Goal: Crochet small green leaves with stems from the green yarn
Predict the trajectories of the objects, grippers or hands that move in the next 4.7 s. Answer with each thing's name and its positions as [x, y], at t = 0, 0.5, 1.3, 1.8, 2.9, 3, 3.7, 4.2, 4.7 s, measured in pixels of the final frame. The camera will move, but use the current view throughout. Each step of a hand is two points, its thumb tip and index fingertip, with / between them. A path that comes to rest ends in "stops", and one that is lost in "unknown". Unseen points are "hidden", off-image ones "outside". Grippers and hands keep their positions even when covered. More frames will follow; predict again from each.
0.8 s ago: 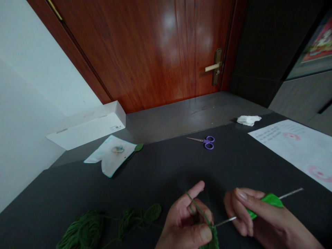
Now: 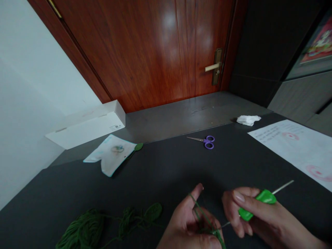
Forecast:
green-handled crochet hook: [255, 205] [313, 243] [267, 211] [255, 214] [246, 215] [246, 214] [268, 201] [267, 190] [262, 193]
green crochet leaf with wire stem: [218, 239] [219, 247] [217, 239] [217, 230] [219, 244] [221, 244] [252, 238] [254, 218] [249, 219]
left hand: [220, 248]/[204, 186] outside/[225, 209] [220, 238]/[200, 181] [195, 202]/[193, 179] [174, 189]/[181, 183] [177, 188]/[184, 182] [146, 188]/[142, 174] [168, 168]/[183, 153] [163, 172]/[189, 158]
right hand: [231, 194]/[234, 229] [271, 242]/outside [239, 200]/[243, 238] [226, 235]/[236, 224] outside/[240, 232] outside/[240, 230] [257, 237]/[263, 216] [256, 211]/[262, 198] [252, 212]/[258, 201]

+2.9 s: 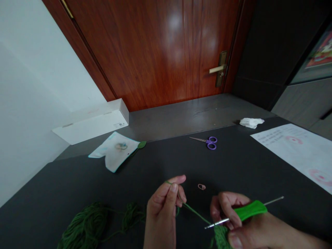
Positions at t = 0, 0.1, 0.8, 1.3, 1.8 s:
green-handled crochet hook: [248, 211] [248, 210] [270, 198] [269, 187] [265, 190]
green crochet leaf with wire stem: [222, 237] [223, 237] [254, 232] [256, 213] [251, 214]
left hand: [178, 184]/[185, 179] [181, 184]/[187, 178] [150, 183]/[146, 170] [173, 163]/[188, 150] [168, 167]/[194, 155]
right hand: outside/[242, 227] outside/[242, 225] [258, 230]/[265, 212] [258, 207]/[264, 195] [254, 207]/[260, 198]

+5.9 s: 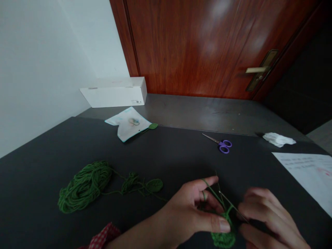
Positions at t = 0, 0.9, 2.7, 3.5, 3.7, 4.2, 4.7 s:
green-handled crochet hook: [243, 218] [276, 224] hidden [268, 216] [272, 220] [266, 207] [253, 199]
green crochet leaf with wire stem: [223, 232] [217, 206] [210, 196] [215, 203] [216, 204] [218, 204] [224, 215]
left hand: [241, 237]/[218, 180] [233, 219]/[208, 167] [208, 196]/[201, 156] [211, 205]/[212, 166] [214, 205]/[213, 167] [217, 206]/[212, 163] [226, 227]/[209, 162]
right hand: [243, 233]/[243, 240] [262, 213]/[248, 231] unknown

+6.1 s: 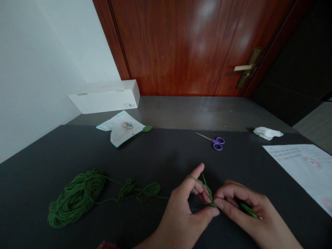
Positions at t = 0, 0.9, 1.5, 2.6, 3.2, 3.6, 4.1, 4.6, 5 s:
green-handled crochet hook: [247, 209] [245, 191] [246, 187] [239, 187] [236, 186] [239, 189] [245, 185] [239, 189] [256, 180]
green crochet leaf with wire stem: [210, 205] [208, 199] [206, 193] [205, 193] [204, 193] [204, 192] [205, 191] [196, 184] [200, 187]
left hand: [214, 211]/[203, 165] [211, 204]/[201, 163] [204, 196]/[195, 160] [206, 197]/[196, 163] [201, 194]/[203, 164] [198, 190]/[204, 166] [207, 194]/[200, 164] [194, 182]/[204, 175] [200, 190]/[209, 185]
right hand: [215, 201]/[216, 211] [219, 190]/[219, 193] [221, 190]/[223, 195] [223, 191]/[219, 195] [223, 196]/[220, 195] [225, 204]/[225, 205] [227, 184]/[222, 184] [221, 194]/[226, 207] [237, 172]/[248, 197]

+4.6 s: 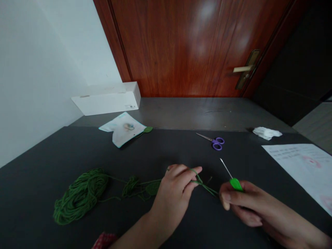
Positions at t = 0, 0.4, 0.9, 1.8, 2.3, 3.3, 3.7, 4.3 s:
green-handled crochet hook: [237, 186] [252, 177] [248, 185] [252, 189] [252, 184] [258, 196] [258, 185] [236, 196]
green crochet leaf with wire stem: [196, 182] [199, 185] [204, 189] [208, 202] [207, 200] [208, 208] [205, 202] [208, 198]
left hand: [193, 180]/[203, 173] [200, 188]/[208, 183] [203, 192]/[213, 189] [209, 206]/[221, 202] [212, 204]/[216, 188] [216, 206]/[209, 178] [212, 199]/[206, 171] [215, 201]/[207, 169]
right hand: [219, 191]/[225, 204] [234, 169]/[245, 193] [222, 181]/[213, 171] [224, 184]/[215, 179] [227, 179]/[218, 175] [236, 187]/[224, 175] [234, 177]/[225, 167] [212, 204]/[212, 202]

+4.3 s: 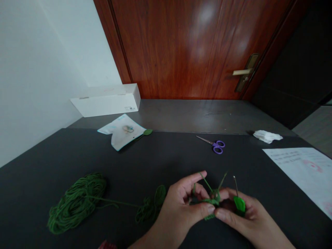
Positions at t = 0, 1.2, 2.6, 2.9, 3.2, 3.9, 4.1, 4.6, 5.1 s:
green-handled crochet hook: [240, 204] [239, 200] [258, 197] [248, 208] [254, 194] [250, 202] [251, 196] [259, 185] [248, 201]
green crochet leaf with wire stem: [211, 206] [215, 203] [235, 183] [220, 197] [223, 221] [215, 214] [215, 212] [208, 202] [216, 214]
left hand: [218, 210]/[208, 174] [189, 173]/[191, 172] [195, 187]/[196, 174] [221, 205]/[219, 198] [219, 209]/[219, 213] [213, 204]/[214, 202] [213, 204]/[215, 204] [206, 194]/[208, 186] [216, 210]/[215, 193]
right hand: [215, 213]/[214, 210] [215, 208]/[210, 184] [235, 187]/[241, 189] [223, 206]/[228, 208] [235, 191]/[221, 179] [227, 197]/[224, 208] [231, 186]/[225, 202] [239, 173]/[231, 178] [219, 206]/[220, 207]

